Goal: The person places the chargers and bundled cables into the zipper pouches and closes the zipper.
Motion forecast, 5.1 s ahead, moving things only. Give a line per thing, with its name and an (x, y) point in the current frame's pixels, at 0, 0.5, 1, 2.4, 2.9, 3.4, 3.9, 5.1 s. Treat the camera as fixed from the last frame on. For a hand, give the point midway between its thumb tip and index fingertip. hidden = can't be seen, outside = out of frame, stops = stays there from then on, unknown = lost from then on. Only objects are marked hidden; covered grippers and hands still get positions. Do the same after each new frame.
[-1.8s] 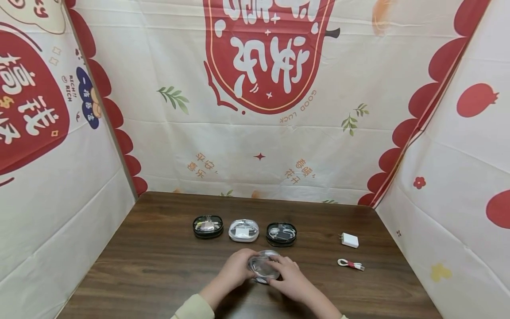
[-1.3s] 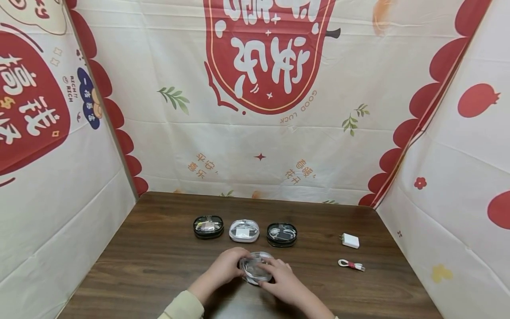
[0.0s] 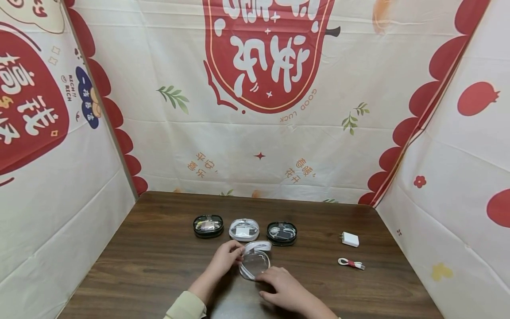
clear zipper pouch with white trim: (255, 261) (256, 262) (258, 262) (262, 261) (263, 261) (266, 262) (269, 264) (273, 265)
bundled white cable with red strap: (351, 263) (351, 263) (351, 263) (350, 261) (334, 259) (309, 263) (286, 262) (271, 265)
left hand: (253, 250) (254, 249) (256, 249) (259, 249) (260, 249) (263, 251) (266, 251) (272, 252)
right hand: (265, 287) (276, 277) (328, 260) (362, 263) (345, 262) (321, 265) (299, 264) (285, 263)

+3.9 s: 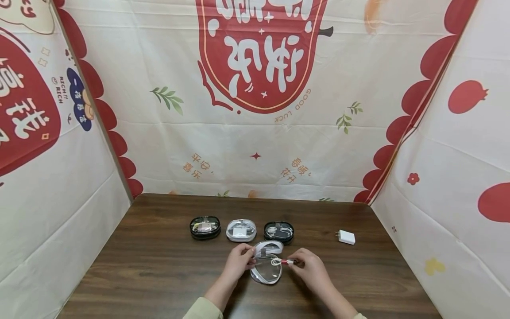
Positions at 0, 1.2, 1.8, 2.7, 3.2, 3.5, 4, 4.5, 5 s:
bundled white cable with red strap: (284, 261) (268, 264) (266, 262) (263, 263) (263, 262) (264, 261) (264, 263) (264, 265) (260, 270)
white charger: (347, 237) (347, 237) (347, 237) (345, 237) (340, 242) (324, 248) (286, 264) (273, 271) (273, 271)
right hand: (297, 263) (282, 263) (320, 253) (352, 241) (348, 244) (333, 250) (294, 268) (281, 273) (290, 258)

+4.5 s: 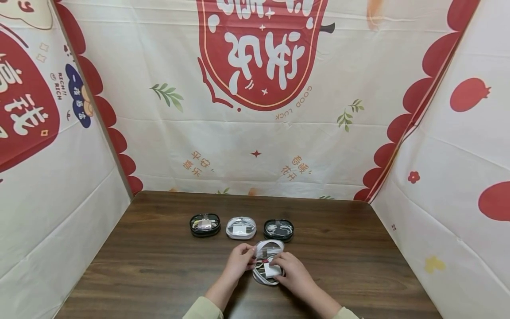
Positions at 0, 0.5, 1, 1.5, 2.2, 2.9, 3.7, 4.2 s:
left hand: (264, 250) (264, 257) (262, 258) (264, 259) (262, 260) (260, 272) (259, 258) (258, 264)
right hand: (281, 271) (290, 256) (269, 270) (270, 274) (270, 277) (269, 277) (265, 277) (264, 278)

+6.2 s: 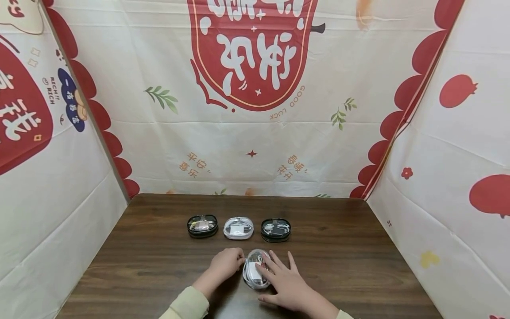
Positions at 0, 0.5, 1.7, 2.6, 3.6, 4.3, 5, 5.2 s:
left hand: (252, 262) (252, 259) (251, 265) (251, 264) (249, 265) (247, 265) (246, 279) (249, 283)

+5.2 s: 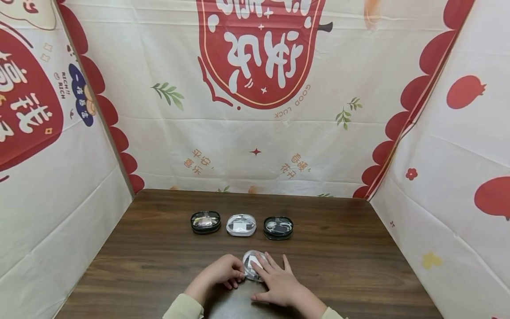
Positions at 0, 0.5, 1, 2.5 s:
clear zipper pouch with white trim: (255, 266) (257, 264) (274, 260) (310, 242)
white charger: (254, 262) (256, 261) (274, 256) (313, 238)
left hand: (252, 279) (254, 270) (271, 253) (288, 244)
right hand: (258, 278) (261, 274) (282, 272) (318, 248)

